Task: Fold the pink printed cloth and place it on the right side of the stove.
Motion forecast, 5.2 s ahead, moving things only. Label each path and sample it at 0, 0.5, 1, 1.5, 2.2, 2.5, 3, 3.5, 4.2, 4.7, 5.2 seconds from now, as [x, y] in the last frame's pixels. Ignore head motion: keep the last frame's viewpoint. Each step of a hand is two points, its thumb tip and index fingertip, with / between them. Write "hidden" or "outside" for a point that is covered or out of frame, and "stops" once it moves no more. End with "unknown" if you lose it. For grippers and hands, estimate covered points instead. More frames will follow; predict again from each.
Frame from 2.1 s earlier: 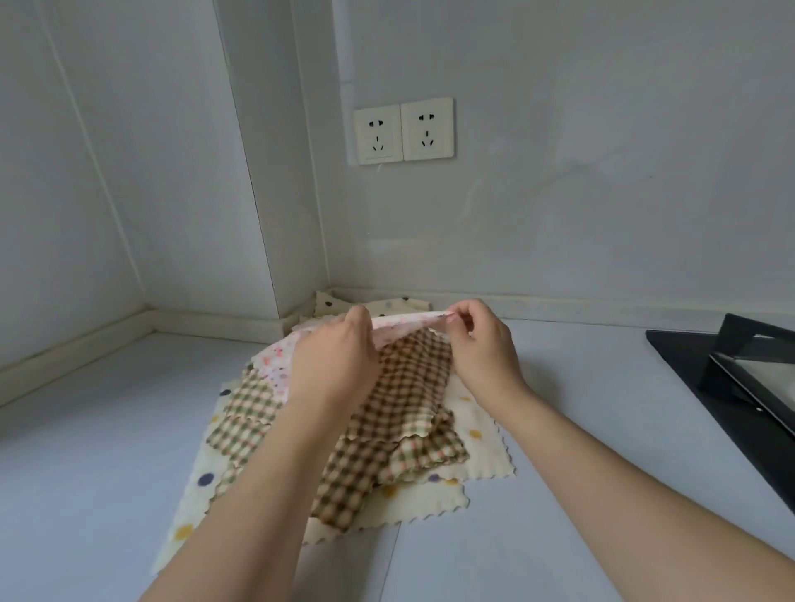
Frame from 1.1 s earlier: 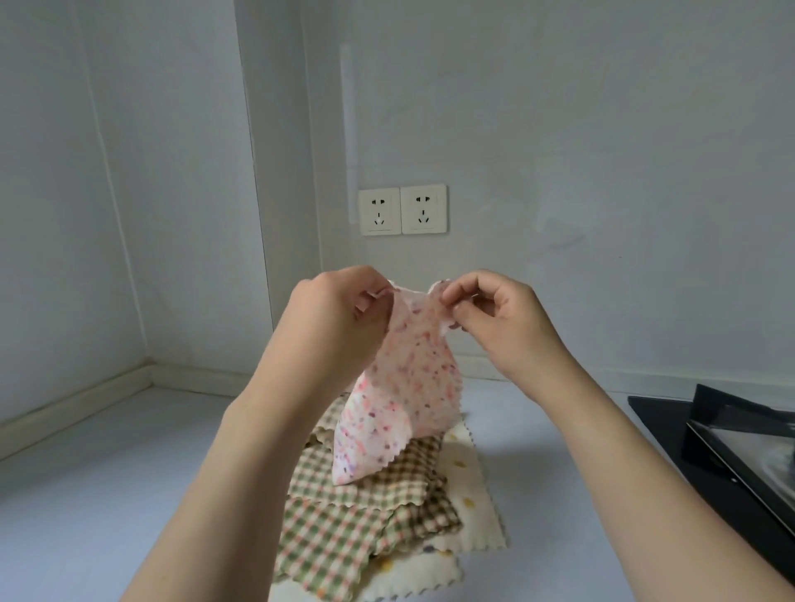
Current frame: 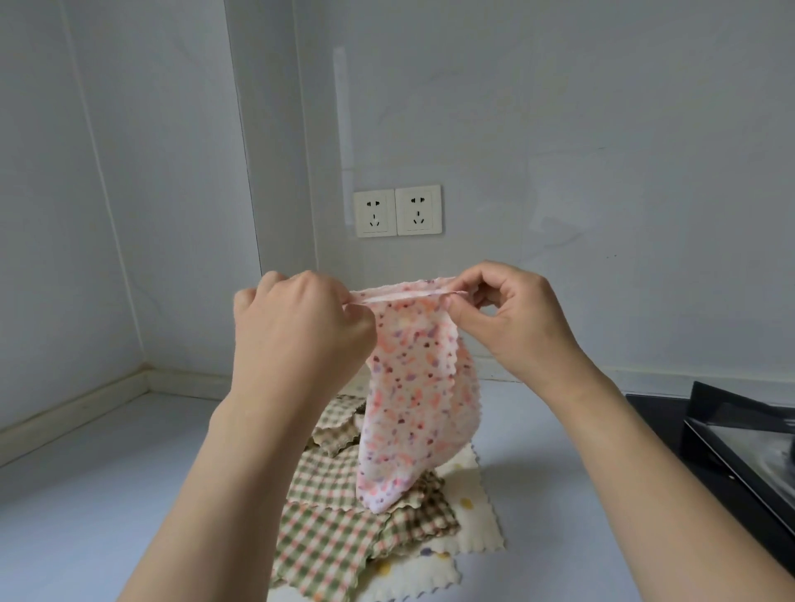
pink printed cloth: [416, 391] [397, 383] [403, 389] [483, 406] [646, 434] outside outside outside outside outside outside
left hand: [346, 297]/[349, 312] [344, 258]/[340, 269] [349, 259]/[339, 268] [441, 275]/[451, 296] [567, 369]/[597, 366] outside [535, 530]/[531, 526] [541, 494]/[541, 498] [556, 487]/[544, 485] [566, 495]/[561, 503] [588, 502]/[554, 503]
right hand: [442, 301]/[445, 302] [443, 281]/[461, 262] [453, 275]/[447, 252] [544, 285]/[519, 280] [726, 362]/[706, 370] outside outside outside outside outside outside

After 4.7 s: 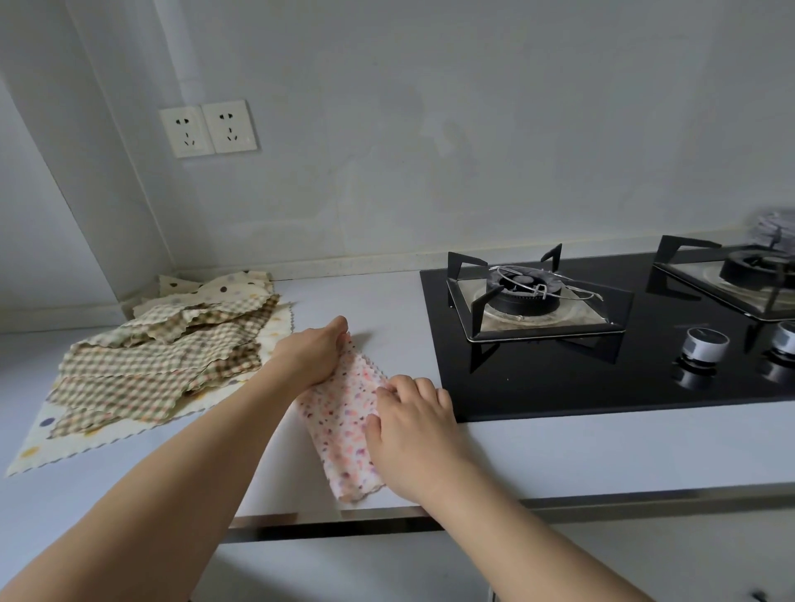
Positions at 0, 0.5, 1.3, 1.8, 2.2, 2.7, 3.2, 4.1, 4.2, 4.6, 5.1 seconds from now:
pink printed cloth: [344, 420] [353, 424] [357, 415] [358, 415] [361, 413] [347, 398] [359, 412] [346, 411] [347, 398] [356, 394] [360, 397]
left hand: [338, 333]/[337, 339] [348, 334]/[330, 340] [339, 333]/[322, 343] [335, 327]/[327, 339] [340, 328]/[330, 339] [327, 378]/[325, 374] [342, 428]/[322, 358] [298, 382]/[284, 412] [305, 364]/[286, 385] [319, 359]/[311, 370] [322, 367]/[332, 366]
right hand: [372, 409]/[377, 399] [388, 381]/[400, 370] [409, 387]/[402, 373] [411, 387]/[401, 369] [421, 382]/[407, 370] [340, 428]/[355, 398] [365, 514]/[380, 403] [378, 389]/[397, 378] [377, 363]/[391, 352] [387, 365]/[390, 365] [373, 376]/[377, 354]

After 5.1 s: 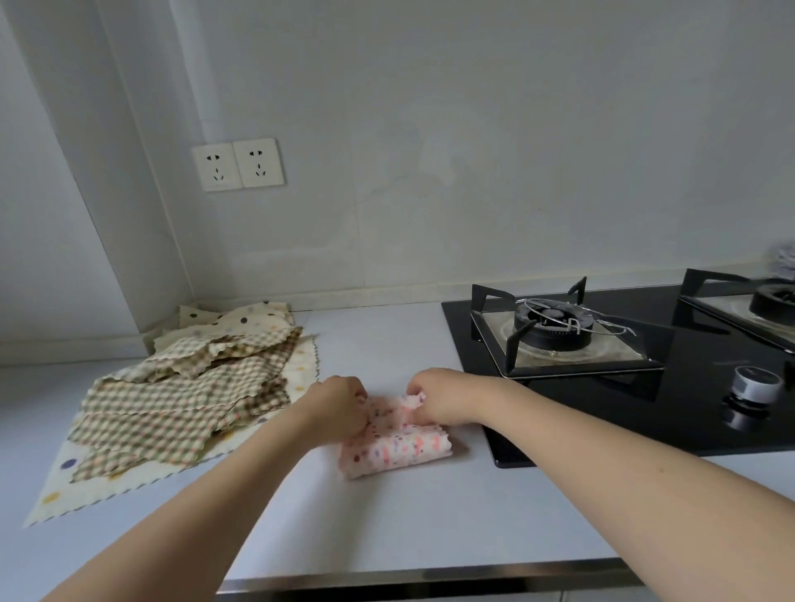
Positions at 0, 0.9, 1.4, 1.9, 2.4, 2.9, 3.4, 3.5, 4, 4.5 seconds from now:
pink printed cloth: [394, 437] [398, 439] [396, 434] [382, 323] [382, 372] [393, 462] [399, 462] [397, 464] [396, 445] [398, 258]
left hand: [354, 404]/[363, 403] [397, 458]/[376, 437] [361, 404]/[369, 403] [347, 325]/[356, 322] [344, 380]/[352, 379] [363, 420]/[386, 401] [374, 435]/[384, 427] [366, 445]/[380, 435] [356, 447]/[349, 450] [384, 246]/[389, 266]
right hand: [408, 414]/[408, 391] [409, 440]/[420, 432] [411, 409]/[408, 403] [412, 320]/[412, 324] [423, 381]/[414, 379] [421, 448]/[415, 430] [415, 458]/[406, 439] [412, 458]/[404, 435] [416, 451]/[425, 453] [426, 258]/[418, 267]

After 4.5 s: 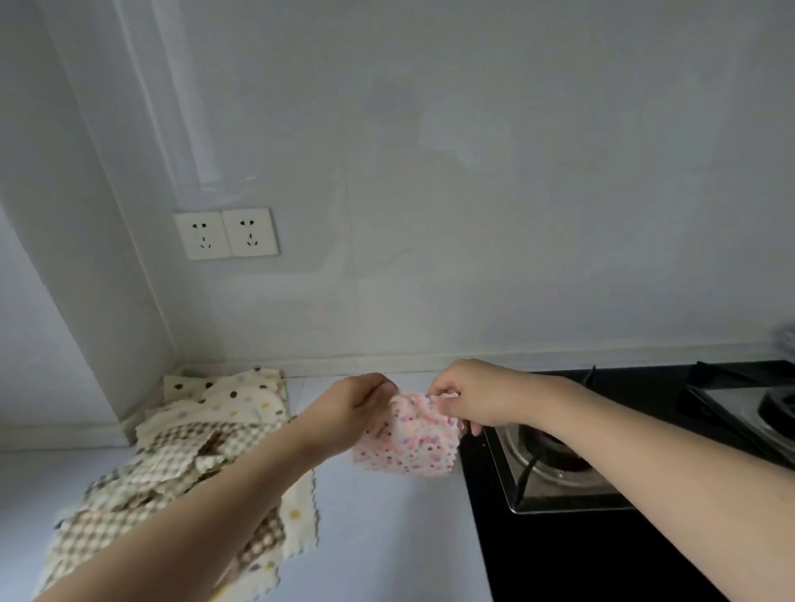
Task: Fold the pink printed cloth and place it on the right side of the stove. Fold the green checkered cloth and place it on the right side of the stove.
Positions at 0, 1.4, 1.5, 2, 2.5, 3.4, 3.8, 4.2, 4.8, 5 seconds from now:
pink printed cloth: [409, 434] outside outside outside outside outside outside outside outside hidden
left hand: [391, 384]/[395, 403] outside outside outside outside outside outside outside/[779, 240] [571, 273]/[548, 263] [511, 278]/[492, 268]
right hand: [437, 400]/[426, 402] outside outside outside outside outside outside outside [666, 272]/[642, 249] [599, 271]/[575, 251]

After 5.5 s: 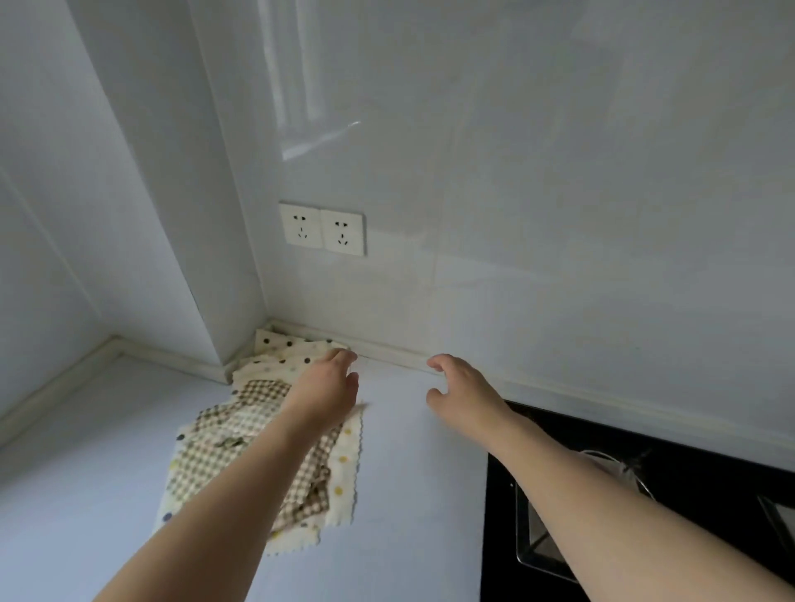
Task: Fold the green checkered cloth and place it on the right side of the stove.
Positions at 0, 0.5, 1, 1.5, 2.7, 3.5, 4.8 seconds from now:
green checkered cloth: [236, 434] [292, 457] [292, 431] [303, 422] [390, 516] [379, 518] [370, 542]
left hand: [351, 371]/[353, 353] [270, 421]/[279, 395] [284, 424]/[280, 406] [270, 476]/[250, 474] outside [298, 566]/[294, 579] [290, 598]/outside
right hand: [433, 385]/[429, 356] [332, 417]/[324, 395] [329, 398]/[326, 400] [358, 453]/[348, 438] outside [416, 549]/[416, 546] [416, 570]/[403, 577]

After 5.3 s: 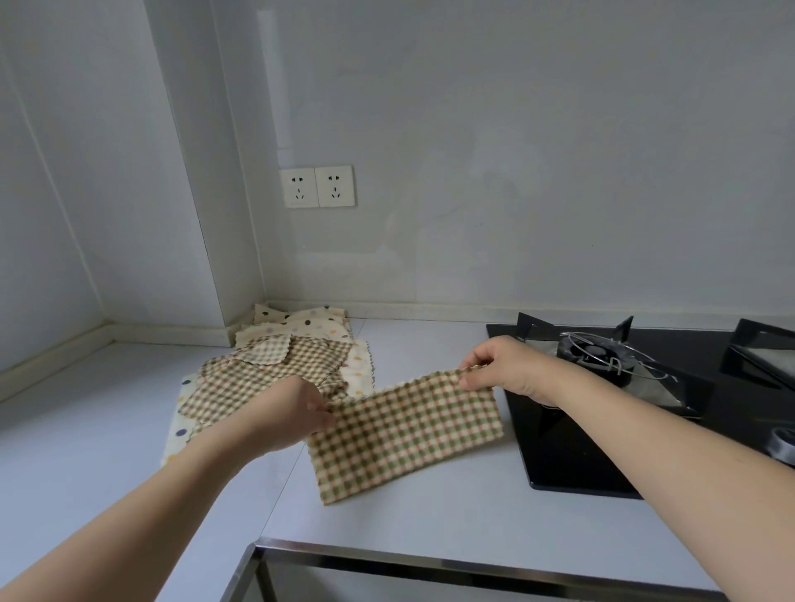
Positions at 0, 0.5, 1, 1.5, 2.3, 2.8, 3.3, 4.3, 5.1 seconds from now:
green checkered cloth: [405, 431] [407, 410] [399, 387] [420, 442] [397, 444] [406, 436] [404, 444] [410, 427] [408, 470]
left hand: [332, 417]/[306, 430] [328, 391]/[318, 396] [323, 352]/[332, 354] [361, 473]/[360, 485] [356, 436]/[341, 443] [329, 435]/[324, 445] [343, 480]/[344, 482] [362, 459]/[351, 470] [366, 475]/[390, 482]
right hand: [458, 388]/[456, 380] [465, 379]/[456, 355] [460, 362]/[483, 352] [487, 425]/[480, 415] [392, 437]/[403, 397] [367, 490]/[383, 457] [397, 513]/[388, 492] [390, 462]/[391, 450] [436, 510]/[430, 505]

